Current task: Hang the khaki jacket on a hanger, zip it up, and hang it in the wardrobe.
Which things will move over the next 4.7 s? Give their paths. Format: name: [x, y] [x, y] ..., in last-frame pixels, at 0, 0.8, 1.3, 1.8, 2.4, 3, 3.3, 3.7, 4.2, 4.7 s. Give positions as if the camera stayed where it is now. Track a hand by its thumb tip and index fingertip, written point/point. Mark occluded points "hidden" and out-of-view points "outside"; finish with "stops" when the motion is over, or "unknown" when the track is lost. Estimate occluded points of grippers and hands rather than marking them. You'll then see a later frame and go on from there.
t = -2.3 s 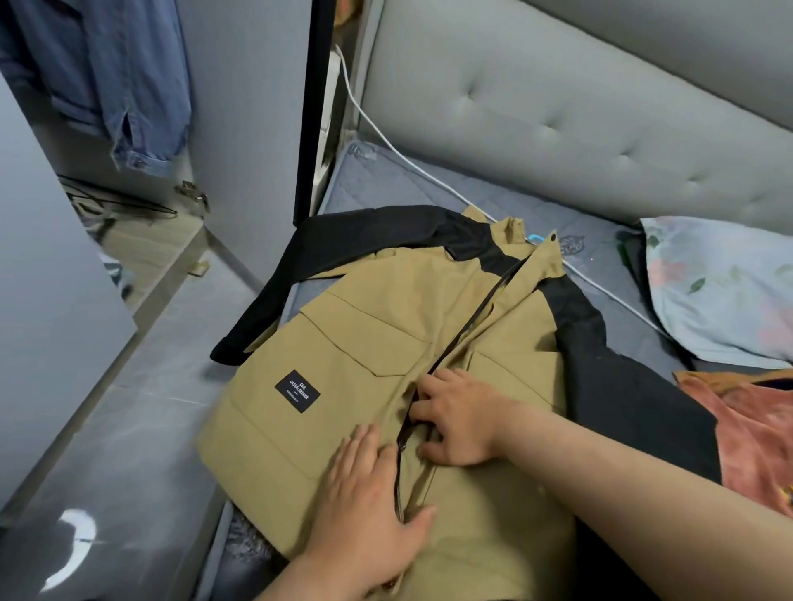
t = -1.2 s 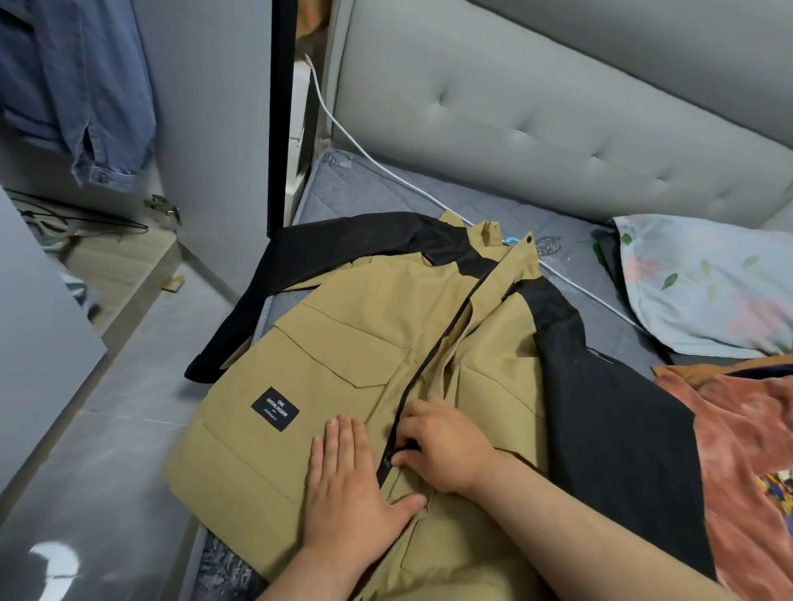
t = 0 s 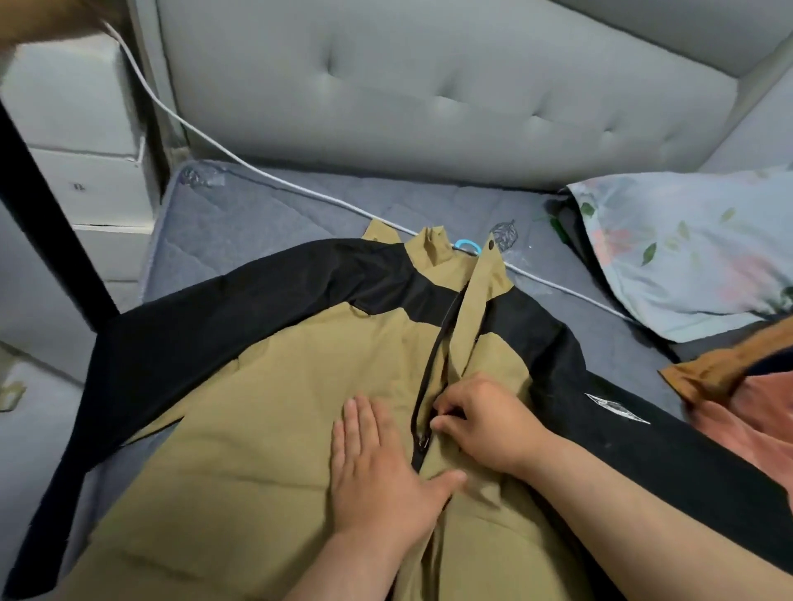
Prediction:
khaki and black jacket: [396, 459] [412, 403] [403, 426] [411, 403] [430, 378] [437, 324] [435, 317] [416, 350] [432, 320] outside
blue plastic hanger: [467, 248] [467, 248] [467, 248] [467, 248] [467, 248] [467, 248] [484, 248] [491, 246] [531, 204] hidden
left hand: [466, 462]/[370, 382] [459, 465]/[379, 411] [453, 501]/[389, 435] [447, 481]/[387, 428] [473, 368]/[426, 313] [474, 356]/[431, 299] [446, 334]/[426, 305] [451, 384]/[416, 331] [452, 295]/[425, 274] outside
right hand: [428, 418]/[437, 420] [456, 378]/[456, 381] [428, 434]/[428, 430] [466, 329]/[469, 332] [464, 337]/[473, 347] [468, 273]/[475, 273] [479, 253]/[478, 255] [464, 261]/[468, 268] [497, 230]/[506, 247] outside

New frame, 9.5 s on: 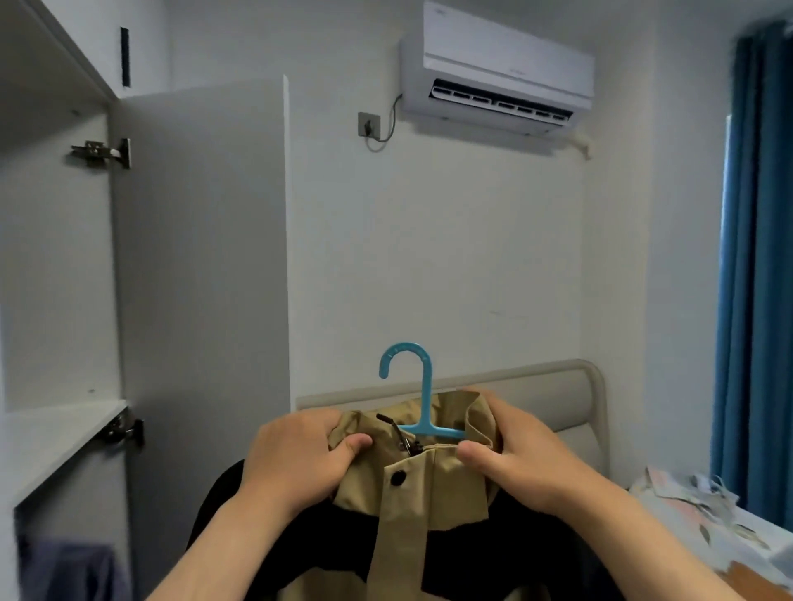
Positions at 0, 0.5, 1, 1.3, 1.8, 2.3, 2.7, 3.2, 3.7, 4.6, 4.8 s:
khaki and black jacket: [409, 527] outside outside [212, 600] [199, 596] [175, 593] [159, 589] outside outside outside [65, 599]
blue plastic hanger: [426, 411] [295, 491] [220, 500] [224, 500] [207, 496] [172, 495] [162, 518] [154, 574] outside [95, 548] [63, 543]
left hand: [368, 427]/[333, 447] [240, 525]/[202, 555] [181, 545]/[156, 568] [188, 547]/[155, 571] [157, 551]/[136, 571] [137, 544]/[119, 551] [129, 577]/[111, 583] outside outside [27, 575]/outside outside
right hand: [457, 445]/[446, 413] [318, 522]/[325, 518] [238, 534]/[257, 536] [234, 532]/[255, 535] [209, 527]/[225, 526] [178, 527]/[197, 521] [167, 541]/[187, 538] [158, 591]/[161, 583] outside [134, 544]/[130, 548] [100, 543]/[101, 551]

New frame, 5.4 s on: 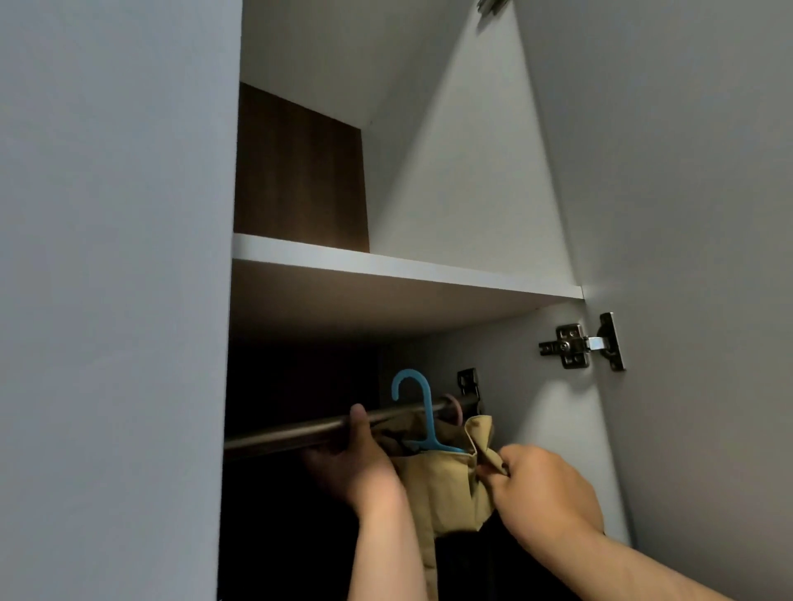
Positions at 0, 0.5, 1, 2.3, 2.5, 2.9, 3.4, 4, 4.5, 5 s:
khaki and black jacket: [452, 520] [434, 528] [434, 550] [454, 575] [477, 597] outside outside outside outside outside
blue plastic hanger: [430, 429] [408, 438] [402, 464] [423, 459] [423, 461] [421, 456] [421, 456] [421, 456] [421, 456] hidden
left hand: [357, 404]/[312, 430] [349, 413]/[329, 418] [345, 420]/[322, 419] [343, 424]/[324, 423] [396, 465]/[368, 464] outside outside outside outside unknown
right hand: [488, 457]/[501, 482] [447, 471]/[464, 490] [449, 535]/[442, 526] [491, 525]/[488, 532] [509, 524]/[505, 515] outside/[602, 583] outside outside outside unknown

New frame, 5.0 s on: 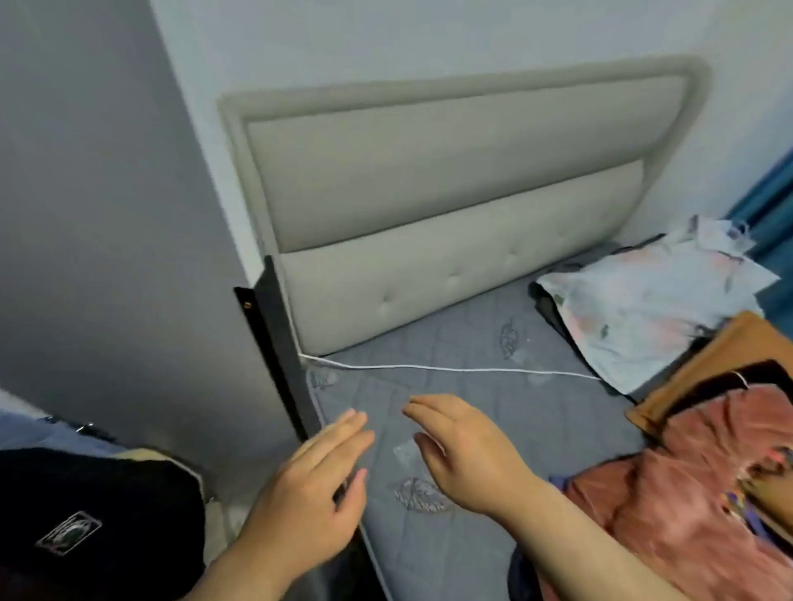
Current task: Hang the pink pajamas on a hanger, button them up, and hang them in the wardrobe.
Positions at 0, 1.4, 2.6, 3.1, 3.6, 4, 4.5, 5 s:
left hand: [365, 466]/[373, 433] outside unknown
right hand: [422, 445]/[408, 416] outside unknown

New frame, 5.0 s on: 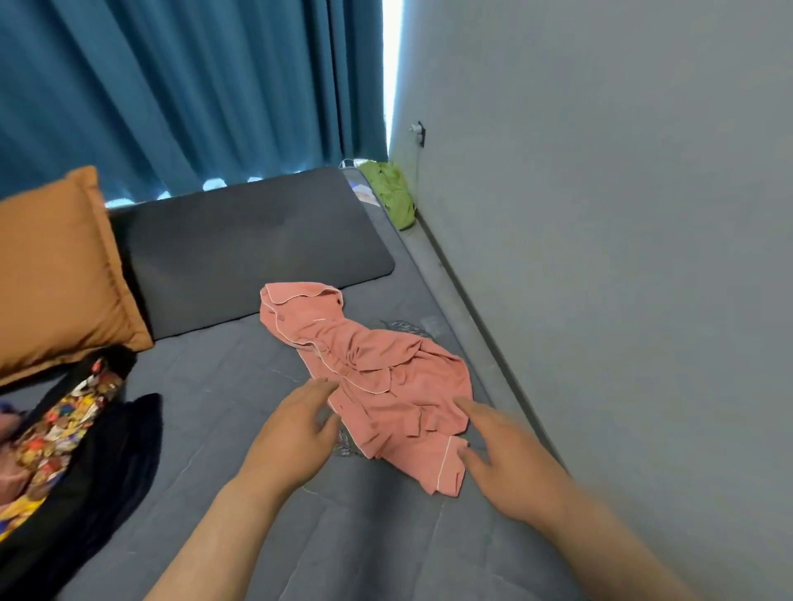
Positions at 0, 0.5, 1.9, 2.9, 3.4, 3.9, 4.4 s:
pink pajama top: [378, 378] [378, 378] [360, 402] hidden hidden hidden hidden
left hand: [336, 415]/[339, 378] [339, 380]/[330, 367] [332, 397]/[323, 387] unknown
right hand: [459, 443]/[454, 392] [369, 386]/[367, 355] [344, 397]/[346, 393] unknown

